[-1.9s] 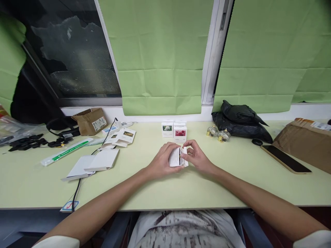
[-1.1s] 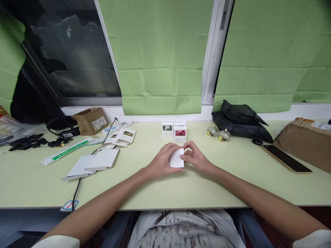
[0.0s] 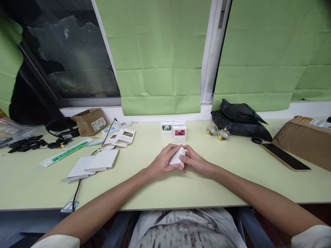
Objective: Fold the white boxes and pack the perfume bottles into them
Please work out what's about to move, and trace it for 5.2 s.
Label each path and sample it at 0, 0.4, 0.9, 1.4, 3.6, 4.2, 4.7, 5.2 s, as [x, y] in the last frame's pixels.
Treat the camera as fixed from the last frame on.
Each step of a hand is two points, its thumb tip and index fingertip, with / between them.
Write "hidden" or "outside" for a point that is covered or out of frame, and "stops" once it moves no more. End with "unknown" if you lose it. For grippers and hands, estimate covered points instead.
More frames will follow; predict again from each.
white box with pink flower picture: [178, 157] [178, 157] [171, 150] [166, 148] [166, 130] stops
left hand: [183, 168]/[184, 146] [179, 164]/[182, 149] [163, 146]/[169, 144] [165, 152]/[167, 139] [172, 139]/[167, 131] [172, 137]/[168, 130] [171, 137]/[168, 130] [166, 144]/[163, 139]
right hand: [180, 156]/[179, 151] [182, 151]/[184, 154] [182, 153]/[178, 148] [181, 156]/[177, 149] [178, 138]/[178, 129] [177, 136]/[179, 128] [178, 136]/[179, 130] [186, 142]/[186, 137]

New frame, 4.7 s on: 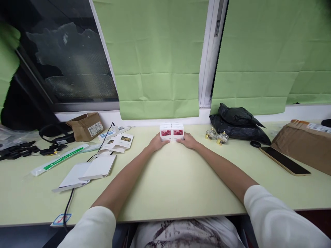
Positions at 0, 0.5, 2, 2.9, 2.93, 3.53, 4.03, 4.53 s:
round glass perfume bottle: [211, 134] [211, 134] [209, 130] [179, 150] stops
left hand: [170, 141]/[167, 134] [165, 149]/[162, 144] [163, 152]/[162, 145] [168, 152]/[168, 150] [168, 152]/[168, 150] [167, 153]/[168, 152] [165, 151]/[166, 150] [158, 148]/[158, 149]
right hand: [177, 140]/[178, 134] [186, 147]/[185, 141] [213, 130]/[211, 125] [183, 148]/[178, 144] [183, 149]/[178, 144] [208, 136]/[207, 135] [210, 140]/[207, 138] unknown

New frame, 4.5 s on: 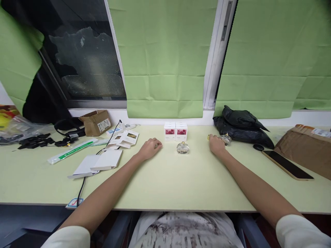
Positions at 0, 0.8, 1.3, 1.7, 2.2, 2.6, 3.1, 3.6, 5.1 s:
gold bottle cap: [208, 137] [208, 137] [208, 137] [208, 137] [208, 137] [209, 137] [209, 136] [207, 137] [184, 140]
left hand: [162, 145]/[161, 146] [163, 146]/[162, 147] [163, 147]/[162, 146] [163, 147]/[163, 146] [163, 147]/[163, 146] [163, 147]/[163, 146] [163, 147]/[163, 146] [169, 149]/[169, 146] [179, 152]/[179, 147]

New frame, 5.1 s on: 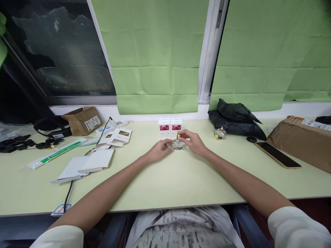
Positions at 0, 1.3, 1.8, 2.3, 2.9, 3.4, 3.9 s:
round glass perfume bottle: [178, 145] [178, 144] [189, 137] stops
round glass perfume bottle: [220, 134] [220, 134] [220, 134] [220, 134] [220, 132] [219, 131] [203, 126]
gold bottle cap: [178, 136] [178, 138] [190, 130] stops
right hand: [180, 138]/[177, 135] [178, 146]/[177, 137] [190, 137]/[190, 133] [191, 137]/[192, 134] [212, 125]/[210, 125] [220, 127]/[223, 127] [205, 120]/[206, 122]

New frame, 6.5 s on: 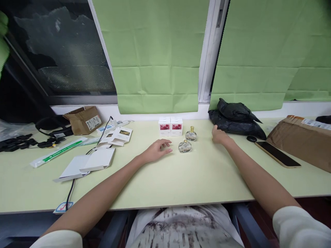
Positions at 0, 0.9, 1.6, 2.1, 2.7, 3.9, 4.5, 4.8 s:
gold bottle cap: [214, 136] [214, 136] [214, 136] [214, 136] [214, 136] [214, 136] [214, 136] [209, 130]
right hand: [212, 139]/[214, 129] [187, 137]/[185, 139] [186, 140]/[185, 140] [186, 140]/[185, 141] [185, 141]/[187, 142] [185, 142]/[186, 139] [209, 127]/[213, 125] [208, 135]/[216, 132]

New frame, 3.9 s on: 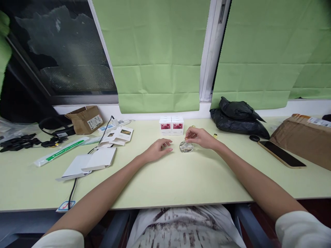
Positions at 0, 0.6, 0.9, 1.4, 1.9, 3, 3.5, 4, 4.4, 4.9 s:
round glass perfume bottle: [186, 147] [186, 147] [186, 147] [186, 147] [186, 147] [186, 146] [185, 147] [187, 147] [198, 146] [206, 141]
gold bottle cap: [215, 135] [215, 135] [211, 130] [204, 121] [187, 135] [187, 138] [186, 139] [188, 140] [200, 139] [208, 134]
flat white box with yellow picture: [124, 133] [124, 133] [124, 133] [124, 133] [124, 133] hidden hidden hidden [125, 135] [135, 134]
left hand: [172, 149]/[172, 143] [172, 149]/[172, 143] [172, 149]/[172, 143] [171, 149]/[172, 143] [172, 149]/[172, 143] [187, 149]/[185, 146] [187, 149]/[185, 147] [151, 132]/[148, 127] [132, 131]/[120, 129] [142, 137]/[133, 133]
right hand: [186, 142]/[187, 139] [210, 125]/[215, 124] [210, 134]/[217, 131] [202, 122]/[201, 121] [188, 137]/[187, 135] [188, 141]/[186, 140] [187, 145]/[185, 137] [189, 147]/[189, 143] [200, 146]/[203, 142] [204, 141]/[210, 135]

